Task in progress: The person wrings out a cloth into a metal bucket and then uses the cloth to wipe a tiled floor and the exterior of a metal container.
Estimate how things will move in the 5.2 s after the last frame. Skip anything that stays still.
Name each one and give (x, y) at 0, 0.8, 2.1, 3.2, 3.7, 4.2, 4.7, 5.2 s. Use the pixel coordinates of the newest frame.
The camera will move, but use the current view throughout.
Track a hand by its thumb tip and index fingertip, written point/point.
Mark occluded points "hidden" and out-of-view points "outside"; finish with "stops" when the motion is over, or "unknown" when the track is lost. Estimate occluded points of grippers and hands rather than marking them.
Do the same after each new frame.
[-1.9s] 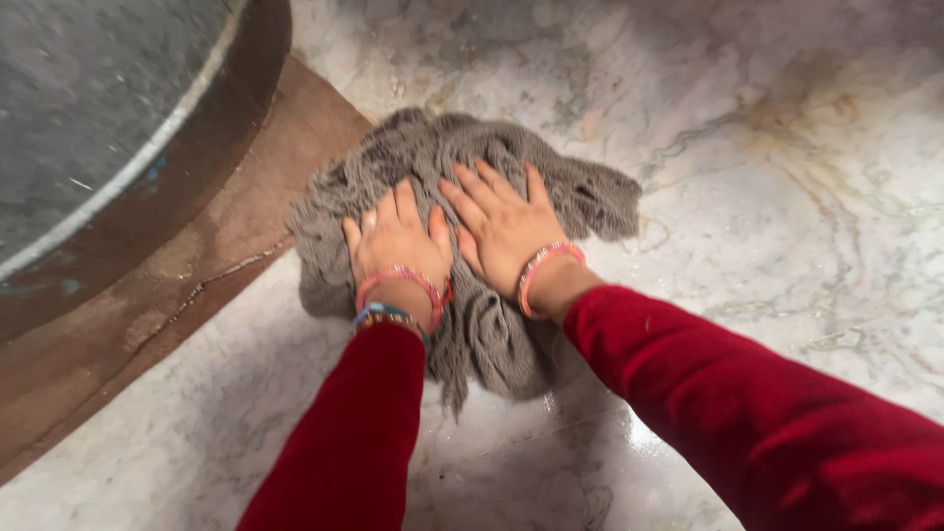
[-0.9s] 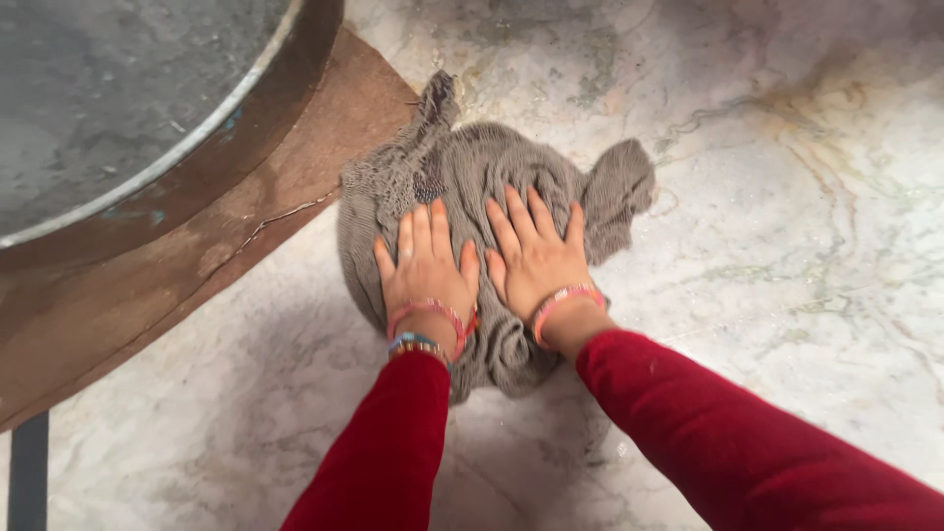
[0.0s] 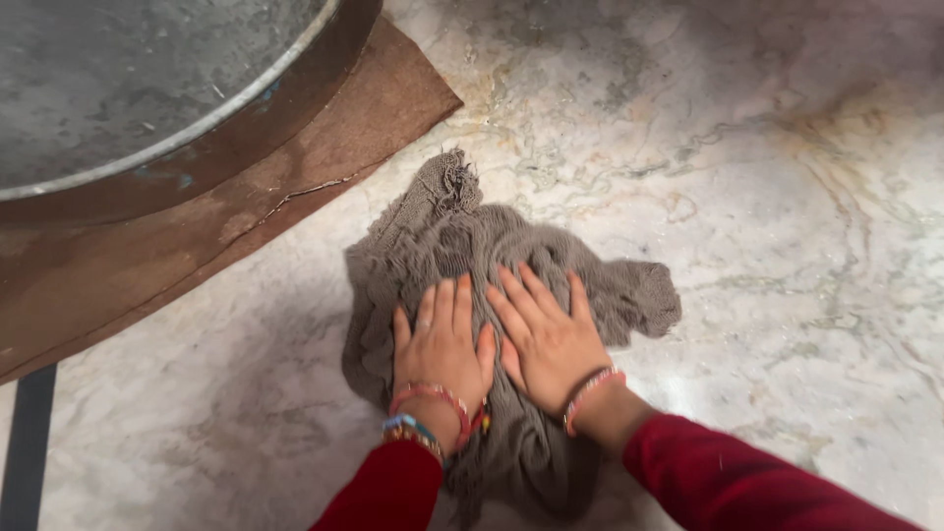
gray-brown woven cleaning cloth: (484, 324) (476, 192) (480, 313) (423, 373) (414, 397) (405, 262) (400, 230) (437, 278)
left hand: (489, 329)/(461, 272) (470, 181)/(444, 145) (478, 301)/(433, 242) (413, 389)/(351, 355) (428, 402)/(387, 344) (400, 240)/(371, 199) (403, 223)/(372, 177) (465, 282)/(433, 233)
right hand: (506, 344)/(494, 287) (483, 186)/(479, 140) (488, 319)/(490, 265) (439, 403)/(430, 342) (441, 412)/(426, 355) (412, 241)/(404, 194) (404, 193)/(399, 146) (477, 269)/(470, 218)

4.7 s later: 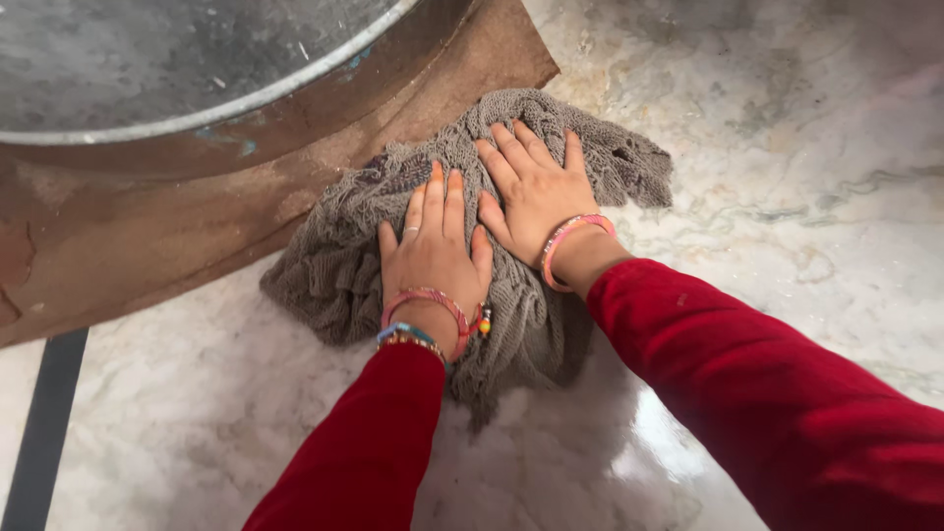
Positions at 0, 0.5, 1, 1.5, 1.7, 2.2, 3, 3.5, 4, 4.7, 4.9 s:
gray-brown woven cleaning cloth: (472, 239) (508, 303) (633, 422) (633, 366) (619, 323) (548, 436) (457, 409) (441, 342) (431, 313) (418, 296) (421, 294)
left hand: (479, 233)/(452, 174) (541, 313)/(513, 251) (662, 483)/(654, 397) (661, 377)/(652, 296) (635, 323)/(608, 247) (538, 455)/(491, 376) (459, 389)/(410, 322) (427, 317)/(375, 263) (425, 290)/(382, 216) (421, 283)/(381, 211) (421, 282)/(383, 209)
right hand: (485, 197)/(486, 142) (557, 301)/(558, 240) (678, 455)/(695, 388) (676, 354)/(688, 291) (663, 302)/(683, 240) (576, 456)/(590, 383) (464, 340)/(457, 290) (449, 289)/(442, 237) (447, 266)/(444, 212) (441, 267)/(444, 212) (439, 264)/(446, 209)

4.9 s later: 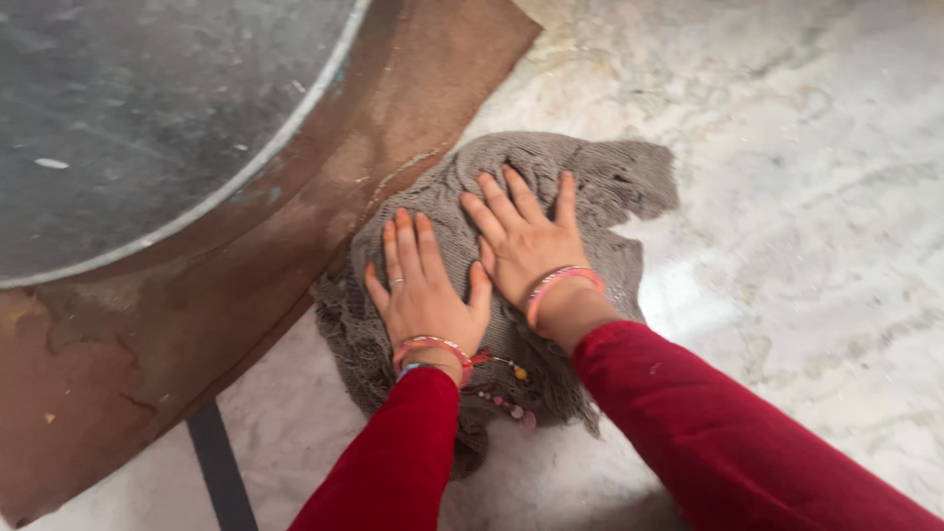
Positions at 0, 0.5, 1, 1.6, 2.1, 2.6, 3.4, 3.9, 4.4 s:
gray-brown woven cleaning cloth: (479, 277) (480, 277) (496, 334) (495, 491) (450, 355) (423, 282) (464, 489) (446, 458) (405, 362)
left hand: (476, 268)/(418, 216) (475, 267)/(416, 219) (490, 329)/(435, 279) (491, 499)/(453, 443) (436, 336)/(388, 288) (400, 259)/(363, 233) (468, 511)/(416, 461) (432, 435)/(400, 386) (383, 331)/(343, 289)
right hand: (483, 245)/(469, 192) (488, 244)/(470, 195) (510, 313)/(502, 267) (508, 477)/(494, 424) (446, 321)/(426, 278) (415, 238)/(433, 218) (484, 485)/(460, 436) (448, 425)/(429, 376) (397, 328)/(379, 279)

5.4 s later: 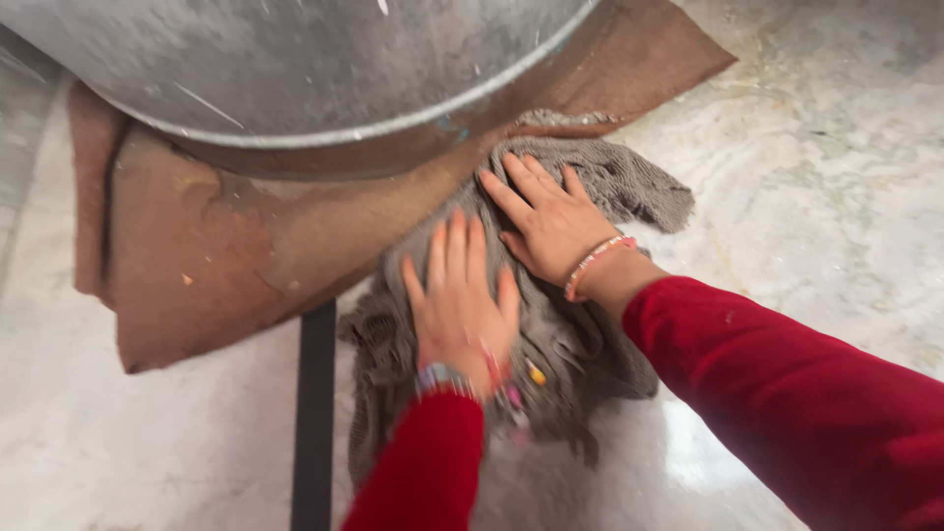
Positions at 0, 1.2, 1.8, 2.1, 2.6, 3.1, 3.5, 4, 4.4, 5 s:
gray-brown woven cleaning cloth: (504, 288) (390, 320) (316, 331) (321, 351) (352, 414) (360, 451) (311, 370) (274, 341) (296, 355) (369, 501)
left hand: (503, 272)/(468, 222) (353, 286)/(337, 265) (298, 344)/(283, 336) (287, 314)/(269, 324) (326, 412)/(274, 373) (341, 430)/(288, 387) (273, 328)/(234, 308) (247, 271)/(217, 258) (256, 321)/(214, 302) (346, 503)/(292, 454)
right hand: (507, 239)/(487, 172) (400, 347)/(399, 284) (283, 335)/(319, 282) (302, 368)/(306, 299) (378, 489)/(369, 410) (396, 506)/(373, 423) (314, 387)/(296, 315) (270, 327)/(272, 260) (299, 365)/(283, 300) outside/(398, 481)

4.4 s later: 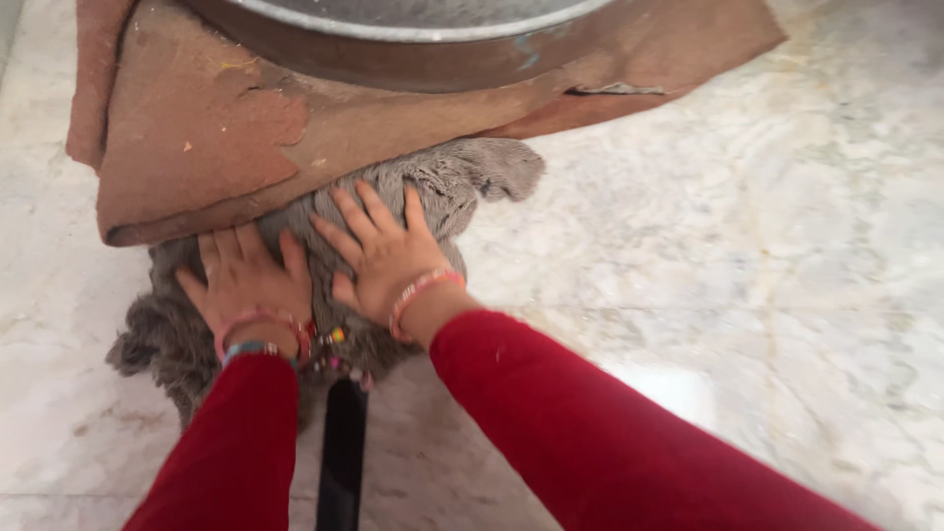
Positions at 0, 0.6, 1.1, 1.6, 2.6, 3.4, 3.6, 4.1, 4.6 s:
gray-brown woven cleaning cloth: (325, 273) (401, 415) (299, 473) (301, 467) (151, 283) (97, 275) (79, 319) (58, 291) (66, 341)
left hand: (285, 233)/(236, 208) (374, 416)/(322, 367) (244, 499)/(179, 462) (294, 459)/(260, 399) (146, 191)/(108, 168) (90, 196)/(55, 195) (79, 270)/(37, 269) (33, 215)/(20, 218) (23, 339)/outside
right hand: (333, 281)/(320, 213) (450, 467)/(435, 397) outside/(308, 479) (318, 508)/(316, 435) (182, 253)/(193, 249) (131, 177)/(128, 146) (117, 276)/(99, 231) (38, 220)/(40, 175) (78, 377)/(65, 308)

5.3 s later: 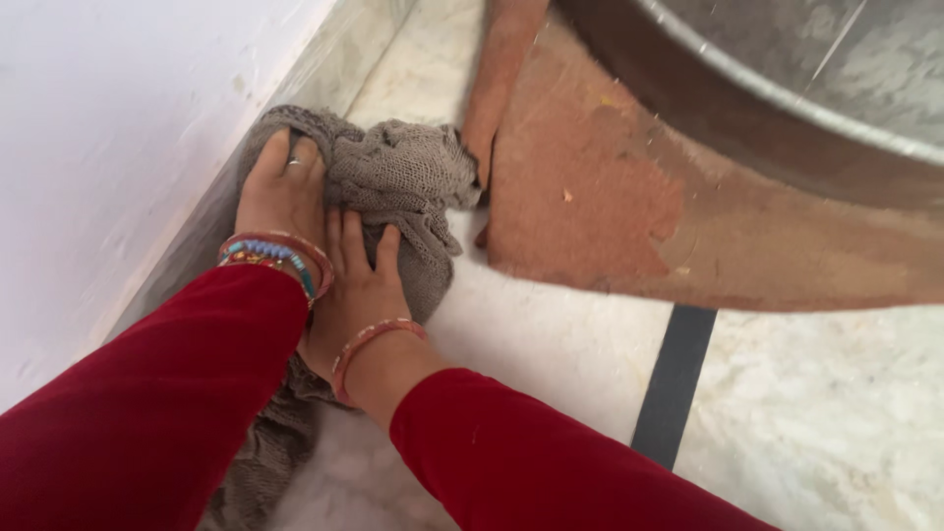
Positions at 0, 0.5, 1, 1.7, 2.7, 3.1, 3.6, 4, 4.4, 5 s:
gray-brown woven cleaning cloth: (336, 258) (366, 189) (362, 209) (359, 290) outside outside (303, 516) outside outside outside
left hand: (323, 236)/(321, 161) (373, 161)/(367, 101) (352, 233)/(338, 169) (322, 296)/(293, 264) outside (405, 521)/(397, 470) (304, 442)/(278, 370) (256, 508)/(214, 442) outside outside/(175, 529)
right hand: (288, 319)/(309, 241) (329, 262)/(344, 177) (348, 296)/(354, 229) (376, 401)/(380, 308) outside outside outside outside outside outside

